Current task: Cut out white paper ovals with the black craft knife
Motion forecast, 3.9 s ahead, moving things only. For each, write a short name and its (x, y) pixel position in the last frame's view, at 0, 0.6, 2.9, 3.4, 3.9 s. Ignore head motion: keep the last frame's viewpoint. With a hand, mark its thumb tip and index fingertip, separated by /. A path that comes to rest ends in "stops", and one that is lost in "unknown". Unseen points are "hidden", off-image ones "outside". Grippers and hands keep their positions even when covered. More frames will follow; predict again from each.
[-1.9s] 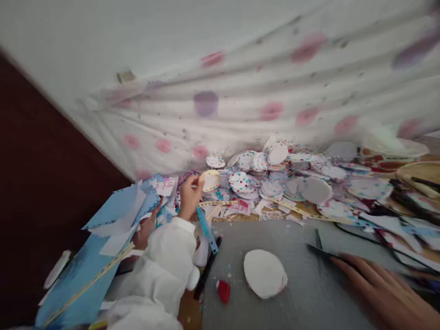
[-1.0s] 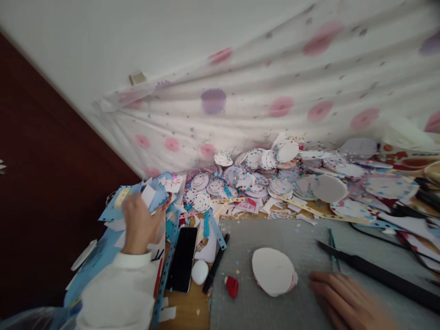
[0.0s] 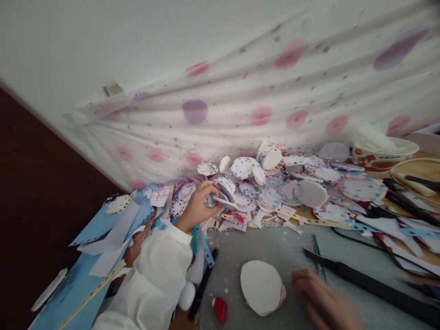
small dotted paper disc: (208, 169) (208, 169) (84, 199) (110, 207) (110, 207)
large white paper oval with blue tab: (224, 197) (241, 240) hidden (298, 288) outside
blue-patterned paper disc: hidden hidden hidden (299, 277) (304, 328)
left hand: (219, 203)/(217, 201) (226, 242)/(231, 228) (74, 182)/(63, 187) (194, 211)/(187, 194) outside/(297, 300)
right hand: (307, 299)/(293, 295) (246, 235)/(244, 220) unknown

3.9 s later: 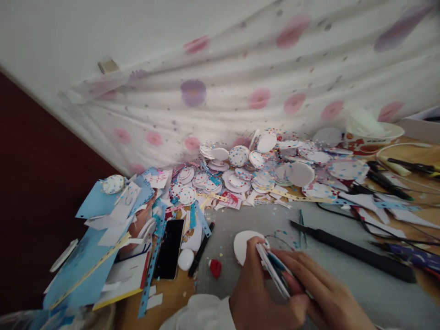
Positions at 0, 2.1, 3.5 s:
black craft knife: (351, 249) (347, 248) (345, 280)
large white paper oval with blue tab: (272, 271) (243, 294) hidden
blue-patterned paper disc: (280, 267) (289, 271) (302, 289)
left hand: (304, 308)/(278, 250) outside/(233, 256) (318, 316)/(306, 273)
right hand: (284, 282)/(272, 254) (339, 258)/(334, 245) unknown

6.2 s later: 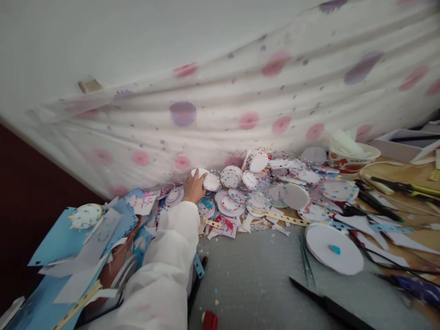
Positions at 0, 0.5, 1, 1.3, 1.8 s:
layered white paper oval: (210, 182) (210, 182) (223, 228) (240, 290) hidden
paper oval with red and blue dotted rim: (199, 173) (184, 176) (189, 220) (200, 307) hidden
small white paper disc: hidden (182, 194) (184, 253) outside (190, 252)
left hand: (209, 181)/(206, 174) (180, 179)/(181, 176) unknown

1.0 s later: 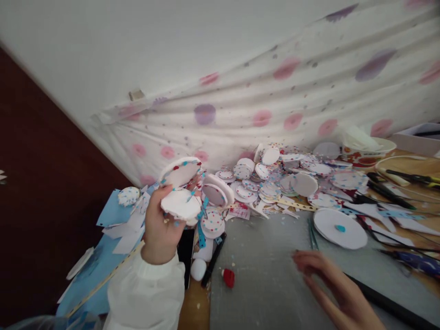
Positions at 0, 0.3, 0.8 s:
layered white paper oval: (239, 205) (253, 245) hidden
paper oval with red and blue dotted rim: (215, 189) (228, 228) hidden
small white paper disc: (212, 211) (225, 268) (212, 222)
right hand: (310, 278)/(298, 264) (261, 271)/(248, 236) (284, 272)/(275, 244)

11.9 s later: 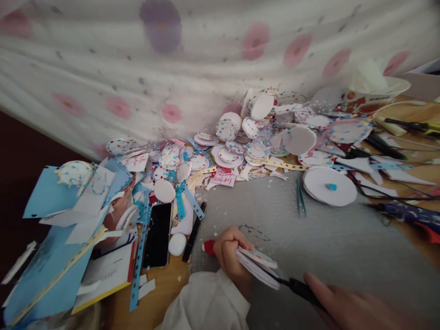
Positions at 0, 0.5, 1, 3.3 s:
black craft knife: hidden hidden (344, 262) (312, 238)
layered white paper oval: (257, 270) (256, 270) (213, 265) (220, 229)
paper oval with red and blue dotted rim: (261, 258) (259, 257) (218, 242) (255, 239)
left hand: (236, 240)/(248, 253) (238, 236)/(246, 251) (193, 224)/(203, 242) (234, 241)/(219, 207)

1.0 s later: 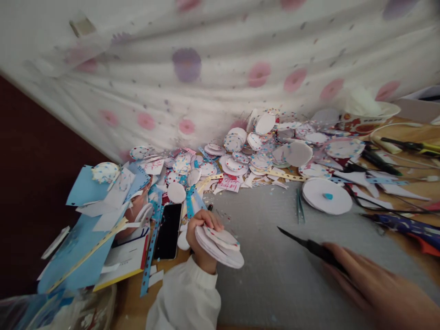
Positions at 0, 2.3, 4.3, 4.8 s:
black craft knife: (337, 261) (309, 239) stops
layered white paper oval: (219, 248) (226, 222) (209, 297) (216, 296)
paper oval with red and blue dotted rim: (223, 238) (257, 239) (278, 265) (240, 220)
left hand: (204, 215)/(211, 230) (237, 232)/(226, 205) (205, 284)/(201, 266) (218, 298)/(211, 275)
right hand: (327, 260)/(318, 248) (261, 246)/(252, 240) (286, 290)/(281, 261) (231, 209)/(231, 190)

